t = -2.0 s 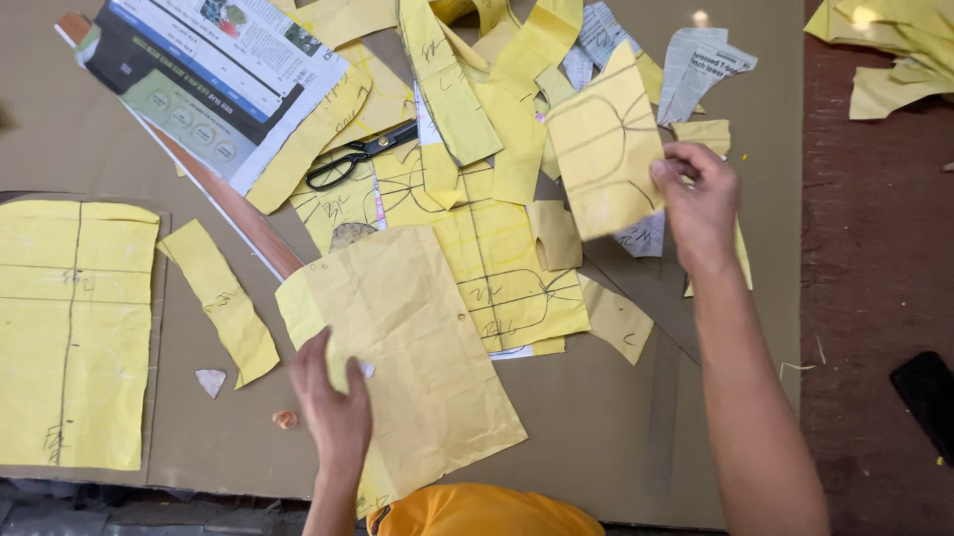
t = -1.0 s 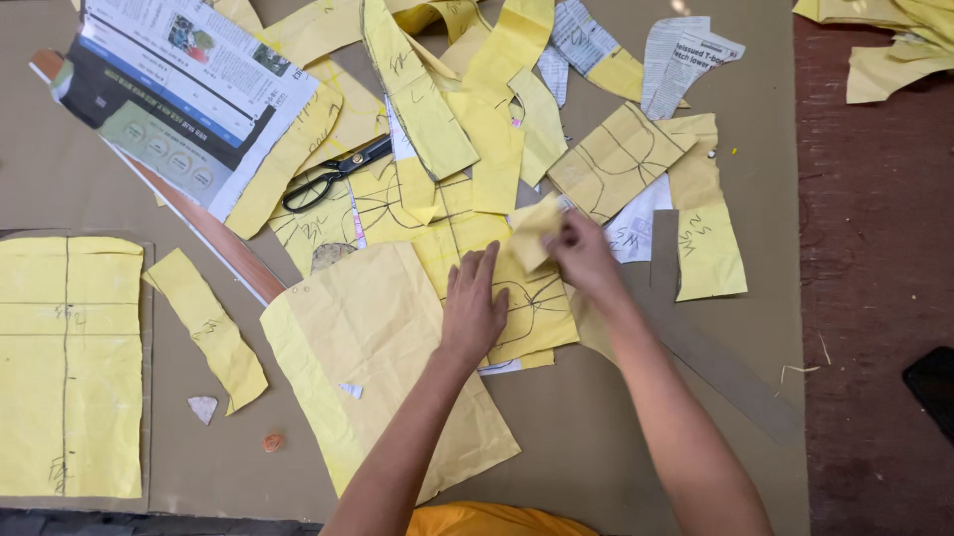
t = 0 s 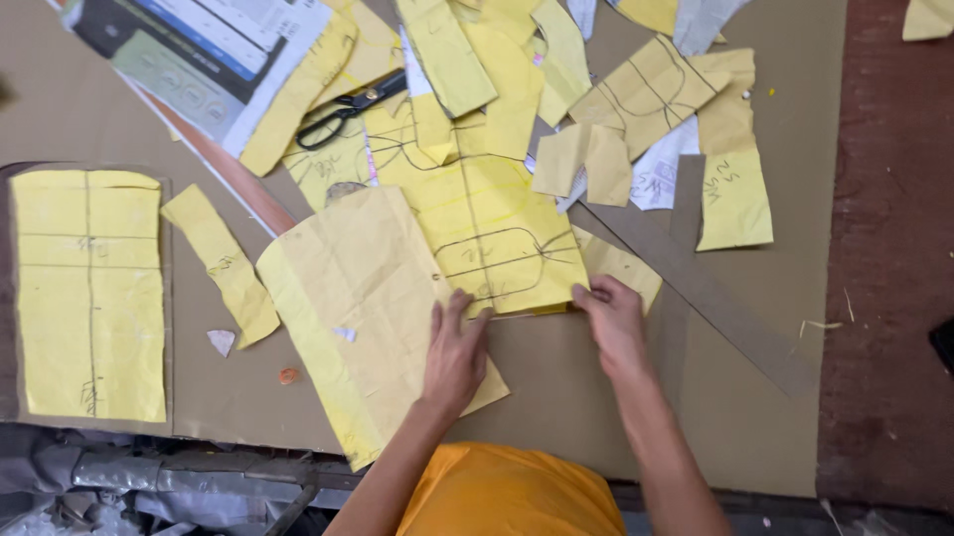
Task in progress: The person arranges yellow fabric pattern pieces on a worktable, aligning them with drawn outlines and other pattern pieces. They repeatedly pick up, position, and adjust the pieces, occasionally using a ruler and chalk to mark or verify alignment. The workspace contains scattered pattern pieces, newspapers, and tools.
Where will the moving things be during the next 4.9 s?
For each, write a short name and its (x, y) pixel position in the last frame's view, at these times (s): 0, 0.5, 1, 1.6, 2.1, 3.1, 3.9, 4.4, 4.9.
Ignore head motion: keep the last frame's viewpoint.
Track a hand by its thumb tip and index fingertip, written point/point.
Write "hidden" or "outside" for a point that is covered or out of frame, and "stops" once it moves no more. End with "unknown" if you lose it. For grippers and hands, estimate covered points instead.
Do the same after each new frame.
yellow pattern sheet with black ovals: (484, 223) (490, 317) (428, 346) (291, 309) (327, 328) (373, 311) (309, 311) (320, 300) (320, 300)
large plain tan pattern sheet: (373, 313) (373, 313) (373, 313) (373, 313) (373, 313) (373, 313) (204, 205) (164, 173) (164, 173)
white printed pattern sheet with ovals: hidden (384, 189) (384, 189) (384, 189) (384, 189) (384, 189) (431, 202) (447, 189) (457, 178)
long pale yellow pattern piece: (444, 54) (444, 54) (444, 54) (444, 54) (444, 54) (444, 54) (444, 54) (444, 54) (417, 15)
left hand: (480, 340)/(488, 311) (428, 319)/(379, 289) (406, 332)/(399, 308) (228, 390)/(192, 371) (256, 385)/(206, 382) (291, 350)/(265, 324) (293, 303)/(280, 271) (394, 159)/(378, 145) (481, 188)/(474, 178)
right hand: (574, 290)/(575, 289) (613, 391)/(613, 390) (470, 463)/(455, 422) (399, 363)/(403, 346) (395, 353)/(416, 332) (459, 331)/(468, 319) (430, 313)/(449, 261) (470, 279)/(488, 249) (494, 231)/(515, 198)

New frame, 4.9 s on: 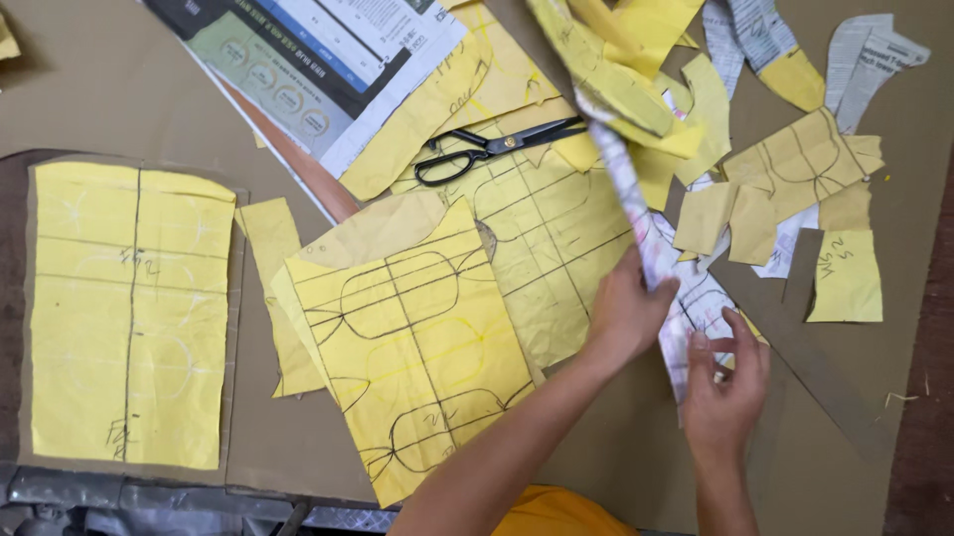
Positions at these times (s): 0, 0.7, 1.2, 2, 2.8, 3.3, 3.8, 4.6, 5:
white printed pattern sheet with ovals: (671, 275) (664, 285) (655, 280) (650, 292) (632, 280) stops
tan labelled paper strip: hidden hidden (560, 96) (524, 144) (432, 220) stops
curved yellow strip marked F3 R: hidden hidden hidden (591, 132) (591, 132) (548, 85) (512, 260) (398, 515) outside
long pale yellow pattern piece: (604, 67) (574, 15) stops
newspaper pattern with yellow edge: (320, 74) (320, 74) outside outside stops
black scissors: (489, 149) (550, 106) (531, 29) (459, 35) stops
left hand: (674, 281)/(652, 262) (548, 140)/(551, 86) (501, 45)/(513, 27) (483, 190)/(478, 189) (539, 56)/(542, 61) (521, 111)/(520, 124) (496, 262)/(489, 253) (392, 454)/(394, 408) (143, 489)/(158, 469)
right hand: (691, 333)/(721, 306) (620, 342)/(631, 309) (625, 339)/(637, 309) (623, 340)/(638, 310) (610, 330)/(627, 300) (615, 336)/(630, 305) (608, 332)/(604, 312) (539, 357)/(532, 346) (397, 391)/(399, 384)

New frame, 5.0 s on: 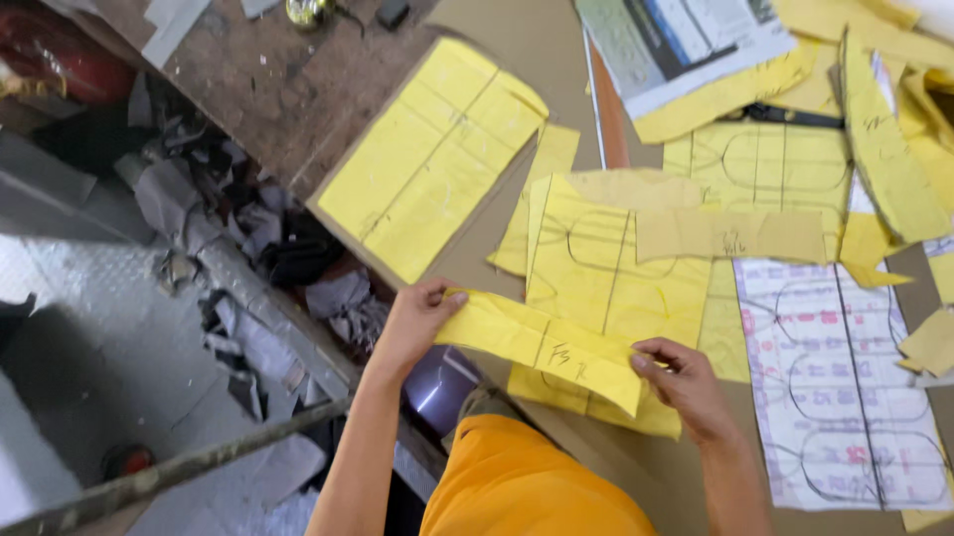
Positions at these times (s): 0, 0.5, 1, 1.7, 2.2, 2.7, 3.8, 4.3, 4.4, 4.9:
curved yellow strip marked F3 R: (543, 347) (408, 38) outside outside outside outside (488, 5) stops
small white chalk piece: hidden (572, 162) (582, 132) (594, 93) (592, 93) hidden hidden (589, 100) (589, 99) (589, 89)
left hand: (465, 294)/(470, 289) (403, 43)/(406, 36) (451, 12)/outside (456, 25)/(459, 8) (459, 26)/(461, 11) (460, 26)/(460, 13) (443, 48)/(460, 29) stops
right hand: (637, 358)/(634, 354) (548, 156)/(550, 159) (576, 90)/(583, 84) (576, 88)/(583, 82) (575, 89)/(582, 79) (553, 93)/(568, 68) (574, 102)/(577, 93) (576, 99)/(581, 89) (578, 98)/(581, 88) (572, 88)/(579, 74)

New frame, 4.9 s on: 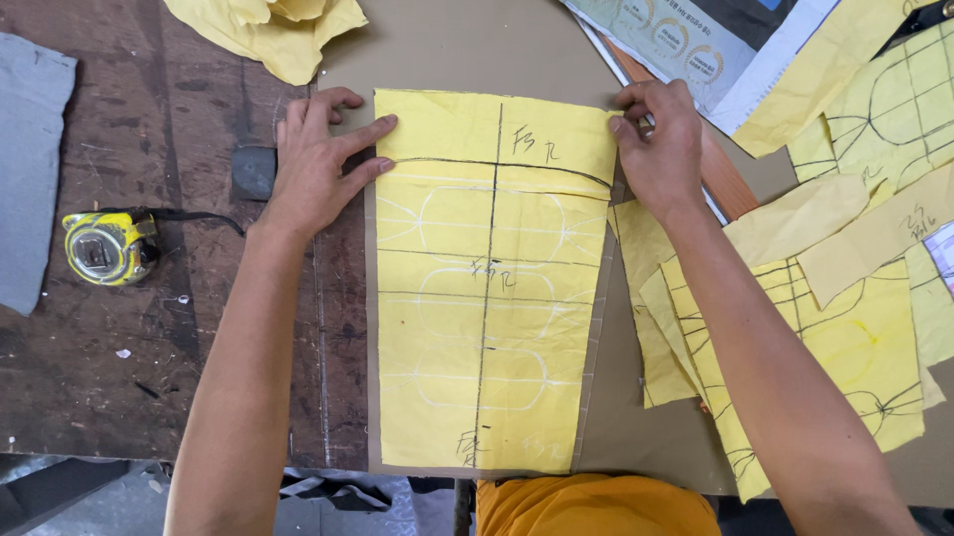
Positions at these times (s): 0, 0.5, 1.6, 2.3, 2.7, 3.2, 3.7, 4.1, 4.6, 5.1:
curved yellow strip marked F3 R: (495, 136) (504, 137) (487, 144) (499, 146) (501, 141) (528, 189) stops
large yellow panel marked F3 R: (487, 317) (487, 317) (487, 317) (487, 317) (487, 317) (487, 317) (505, 339) (521, 339) (461, 451) (486, 465)
left hand: (390, 173)/(391, 126) (392, 171)/(395, 125) (376, 173)/(391, 129) (376, 154)/(392, 123) (378, 161)/(392, 117) (470, 271)/(488, 248) (437, 369)/(390, 331) (433, 392)/(431, 373) outside/(362, 450) (342, 483)/(201, 436)
right hand: (615, 125)/(619, 105) (613, 176)/(611, 133) (607, 180)/(609, 135) (609, 180)/(610, 133) (610, 172)/(612, 126) (604, 285)/(600, 252) (580, 353)/(613, 317) (617, 381)/(647, 329) outside/(519, 438) (576, 520)/(567, 431)

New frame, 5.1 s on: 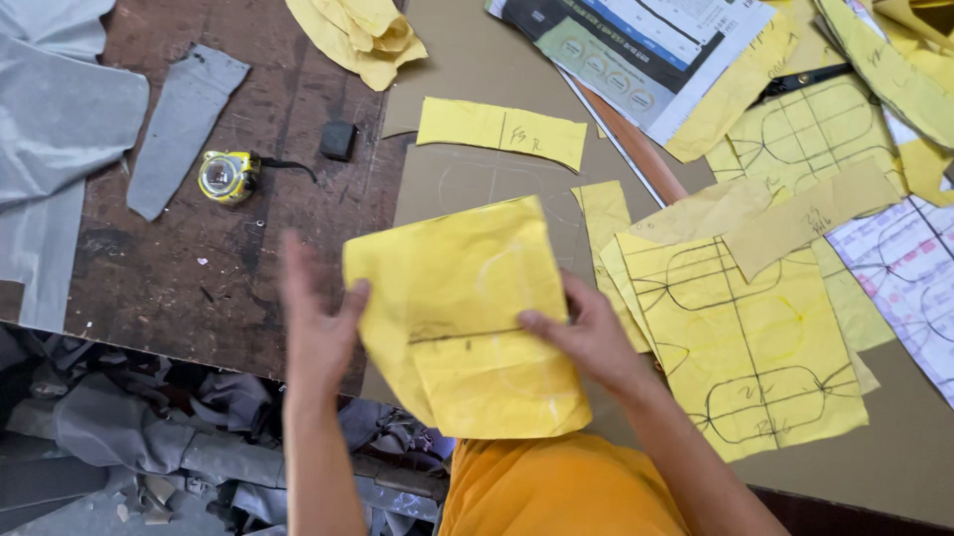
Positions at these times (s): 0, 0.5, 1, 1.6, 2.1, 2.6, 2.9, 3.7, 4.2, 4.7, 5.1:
large yellow panel marked F3 R: (465, 317) (562, 320) (564, 301) (555, 308) (582, 386) (606, 358) (577, 362) (499, 307) (635, 327) (740, 332) (951, 374)
left hand: (367, 286)/(290, 232) (507, 312)/(473, 265) (517, 318)/(482, 248) (510, 316)/(499, 272) (574, 359)/(587, 325) (531, 354)/(528, 347) (488, 335)/(493, 328) (497, 367)/(491, 338) (632, 393)/(628, 358) (599, 393)/(600, 365) (686, 368)/(696, 340)
right hand: (524, 318)/(522, 278) (612, 347)/(611, 316) (622, 320)/(632, 282) (628, 341)/(630, 300) (626, 342)/(624, 321) (675, 305)/(688, 314) (654, 326)/(649, 317) (571, 372)/(563, 362) (678, 362)/(675, 360) (801, 385)/(792, 377) outside

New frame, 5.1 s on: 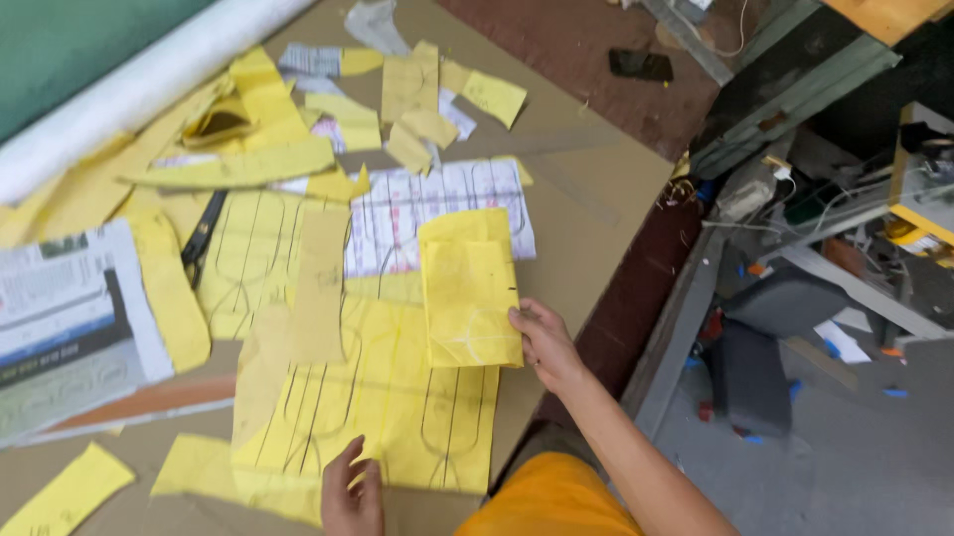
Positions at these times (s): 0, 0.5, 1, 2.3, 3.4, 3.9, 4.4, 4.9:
yellow pattern sheet with black ovals: (388, 399) (388, 399) (388, 399) (311, 418) (290, 451) stops
large yellow panel marked F3 R: (470, 289) (581, 77) hidden hidden hidden hidden hidden hidden
narrow yellow pattern strip: (224, 476) (224, 476) (224, 476) outside (365, 334) (365, 334) hidden hidden
left hand: (372, 463)/(357, 439) (439, 402)/(405, 377) (391, 468)/(338, 488) outside (469, 449)/(444, 442) outside outside outside
right hand: (512, 308)/(506, 310) (601, 110)/(605, 109) (515, 145)/(516, 135) (419, 411)/(403, 400) (399, 278)/(399, 264) (390, 416)/(372, 414) outside outside

